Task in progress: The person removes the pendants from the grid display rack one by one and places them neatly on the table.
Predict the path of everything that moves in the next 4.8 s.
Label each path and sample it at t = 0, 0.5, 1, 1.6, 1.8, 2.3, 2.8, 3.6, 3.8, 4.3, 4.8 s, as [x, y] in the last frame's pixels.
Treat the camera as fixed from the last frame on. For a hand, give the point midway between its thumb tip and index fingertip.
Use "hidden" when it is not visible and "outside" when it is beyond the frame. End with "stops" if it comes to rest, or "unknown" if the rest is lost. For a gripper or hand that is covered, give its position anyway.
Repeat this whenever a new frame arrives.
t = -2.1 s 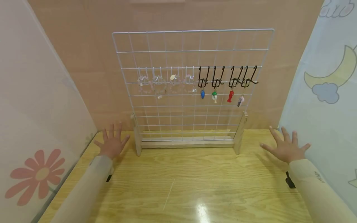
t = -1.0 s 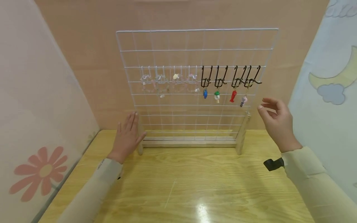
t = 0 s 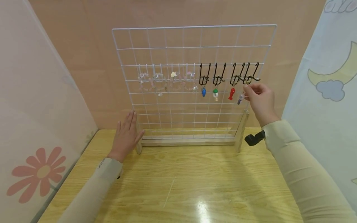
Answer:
pink figure keychain: [241, 98] [241, 100] [245, 101] [253, 104] [249, 107] [234, 133] [232, 159] [232, 168] [230, 167] [223, 165] [223, 166]
right hand: [249, 86] [248, 83] [252, 82] [258, 84] [256, 89] [238, 117] [231, 144] [230, 155] [229, 156] [229, 157] [230, 145]

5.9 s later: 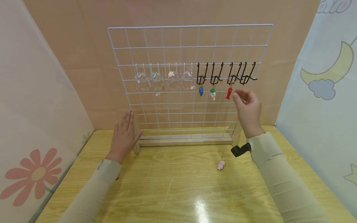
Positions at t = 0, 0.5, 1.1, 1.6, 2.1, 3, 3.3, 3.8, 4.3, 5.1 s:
red figure keychain: [229, 93] [228, 93] [224, 92] [225, 94] [227, 96] [234, 98] [233, 103] [222, 122] [213, 141] [205, 163]
right hand: [239, 91] [236, 85] [231, 84] [230, 83] [232, 85] [240, 85] [238, 89] [226, 112] [215, 133] [204, 157]

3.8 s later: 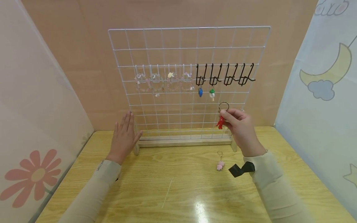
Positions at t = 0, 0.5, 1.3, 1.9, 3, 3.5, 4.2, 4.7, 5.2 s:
red figure keychain: [221, 122] [213, 141] [205, 164] [203, 167] [197, 164] stops
right hand: [225, 113] [215, 134] [204, 158] [201, 161] [204, 152] [207, 133] [222, 100] [219, 90] [215, 86]

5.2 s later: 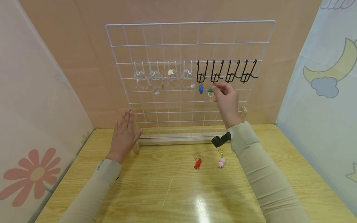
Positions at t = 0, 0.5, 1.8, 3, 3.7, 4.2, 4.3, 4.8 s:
green and white figure keychain: [211, 94] [214, 96] [217, 106] [201, 147] [207, 160] [207, 164] stops
right hand: [216, 84] [218, 83] [221, 93] [201, 138] [207, 151] [208, 157] stops

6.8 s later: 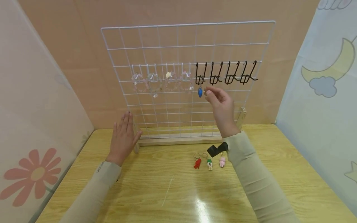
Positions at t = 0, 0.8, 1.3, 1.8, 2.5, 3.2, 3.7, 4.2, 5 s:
blue figure keychain: [200, 92] [199, 93] [203, 95] [202, 97] [199, 107] [193, 130] [190, 146] [187, 155] [178, 163]
right hand: [209, 89] [204, 83] [205, 83] [205, 85] [201, 95] [193, 122] [190, 139] [188, 148] [180, 161]

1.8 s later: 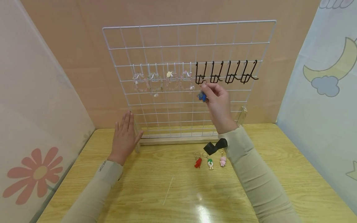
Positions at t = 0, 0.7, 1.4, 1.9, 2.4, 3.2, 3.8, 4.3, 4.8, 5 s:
blue figure keychain: [202, 97] [200, 106] [193, 129] [190, 145] [187, 154] [178, 162] [178, 170] stops
right hand: [205, 84] [202, 95] [194, 121] [190, 138] [189, 147] [181, 160] [178, 166] [179, 162] [182, 156] [185, 148]

